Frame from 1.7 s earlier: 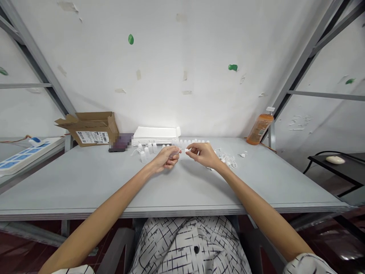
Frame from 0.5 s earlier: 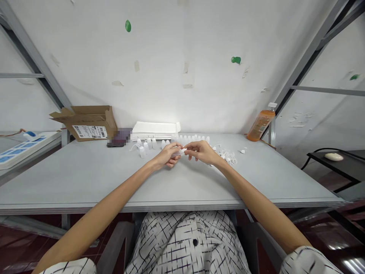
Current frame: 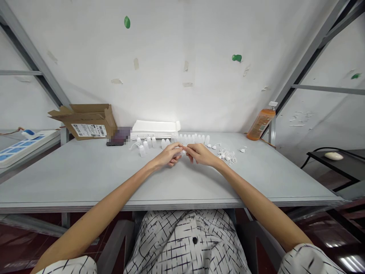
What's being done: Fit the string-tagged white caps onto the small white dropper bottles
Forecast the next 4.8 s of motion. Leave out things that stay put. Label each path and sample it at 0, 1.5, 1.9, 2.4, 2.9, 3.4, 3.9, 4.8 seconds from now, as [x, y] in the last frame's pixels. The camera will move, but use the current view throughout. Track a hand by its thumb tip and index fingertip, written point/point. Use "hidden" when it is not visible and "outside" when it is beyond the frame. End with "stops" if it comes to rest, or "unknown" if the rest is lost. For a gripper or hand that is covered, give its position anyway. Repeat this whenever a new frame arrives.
small translucent white dropper bottle: [180, 154] [176, 147] [178, 147] [175, 145] [181, 146] [183, 147] [182, 149] [182, 150]
string-tagged white cap: [184, 152] [184, 142] [184, 143] [183, 142] [185, 139] [187, 143] [185, 146] [186, 146]
left hand: [185, 148]/[183, 151] [182, 143]/[181, 145] [187, 145]/[183, 145] [181, 139]/[179, 140] [184, 140]/[182, 141] [188, 146]/[184, 144] [189, 152]/[183, 148] [189, 149]/[184, 145]
right hand: [182, 147]/[190, 157] [188, 144]/[186, 146] [187, 144]/[185, 146] [189, 144]/[184, 146] [188, 140]/[187, 140] [187, 143]/[189, 142] stops

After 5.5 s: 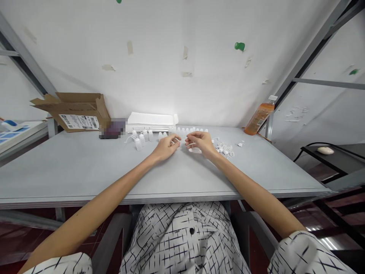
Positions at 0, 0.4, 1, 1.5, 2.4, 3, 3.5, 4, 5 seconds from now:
small translucent white dropper bottle: [192, 151] [190, 150] [183, 144] [181, 144] [178, 144] [178, 144] [178, 145] [178, 144] [178, 147]
left hand: [180, 144]/[182, 142] [191, 152]/[188, 153] [189, 143]/[187, 147] [190, 144]/[188, 142] [182, 145]/[181, 146] [184, 146]/[182, 145] [180, 146]/[181, 144] [179, 149]/[181, 140] [178, 152]/[183, 143]
right hand: [185, 136]/[188, 138] [185, 132]/[186, 134] [186, 135]/[187, 139] [183, 136]/[187, 141] [178, 140]/[186, 147] [180, 138]/[187, 145] [180, 142]/[183, 146] [183, 144]/[183, 146] [187, 149]/[184, 150]

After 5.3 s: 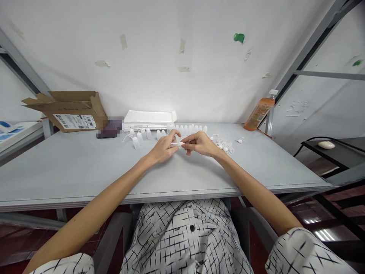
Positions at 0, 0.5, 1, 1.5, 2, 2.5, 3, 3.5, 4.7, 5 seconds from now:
left hand: [176, 147]/[180, 139] [176, 148]/[181, 139] [179, 147]/[181, 138] [180, 138]/[178, 141] [176, 141]/[175, 146] [178, 139]/[178, 146] [177, 141]/[179, 147] [178, 141]/[179, 147] [182, 140]/[186, 135] [183, 141]/[186, 134]
right hand: [182, 146]/[179, 146] [182, 145]/[179, 148] [182, 141]/[180, 143] [182, 138]/[179, 139] [180, 141]/[176, 142] [181, 140]/[177, 140] [181, 142]/[176, 141] [181, 142]/[176, 141] [181, 134]/[186, 143] [183, 130]/[191, 145]

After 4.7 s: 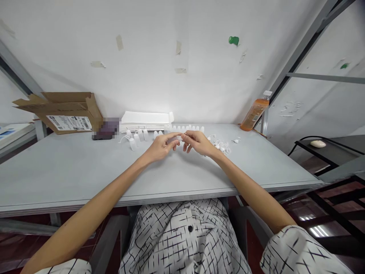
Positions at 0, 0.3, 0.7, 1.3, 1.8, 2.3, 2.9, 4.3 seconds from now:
left hand: [179, 141]/[183, 136] [180, 142]/[184, 135] [181, 142]/[182, 133] [179, 143]/[181, 131] [180, 145]/[181, 145] [182, 144]/[180, 149] [179, 144]/[178, 147] [179, 138]/[175, 146]
right hand: [178, 135]/[184, 144] [180, 131]/[188, 145] [179, 133]/[183, 140] [179, 134]/[184, 142] [178, 140]/[183, 144] [179, 131]/[184, 145] [177, 135]/[190, 146] [179, 138]/[177, 139]

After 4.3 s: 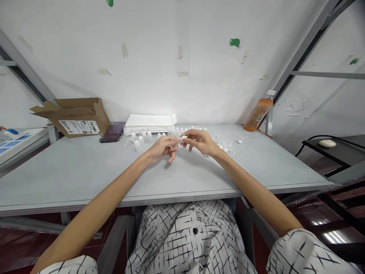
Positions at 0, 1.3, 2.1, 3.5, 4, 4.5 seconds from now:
small translucent white dropper bottle: [175, 145] [176, 146] [179, 152] [175, 146] stops
left hand: [182, 140]/[178, 147] [183, 141]/[182, 147] [182, 152]/[184, 153] [180, 142]/[180, 144] [184, 140]/[181, 145] [183, 142]/[180, 147]
right hand: [182, 139]/[180, 141] [184, 142]/[182, 140] [185, 147]/[182, 138] [183, 141]/[183, 140] stops

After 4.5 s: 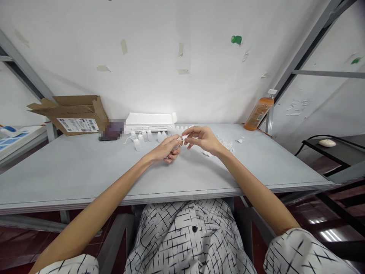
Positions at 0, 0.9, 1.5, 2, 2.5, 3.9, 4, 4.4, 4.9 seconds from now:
left hand: [184, 141]/[180, 145] [183, 141]/[182, 146] [185, 142]/[184, 144] [187, 147]/[183, 140] [188, 150]/[181, 143] stops
right hand: [184, 140]/[183, 137] [186, 142]/[182, 138] [186, 140]/[184, 137] [186, 141]/[184, 138] [188, 144]/[186, 141] [187, 146]/[185, 143] stops

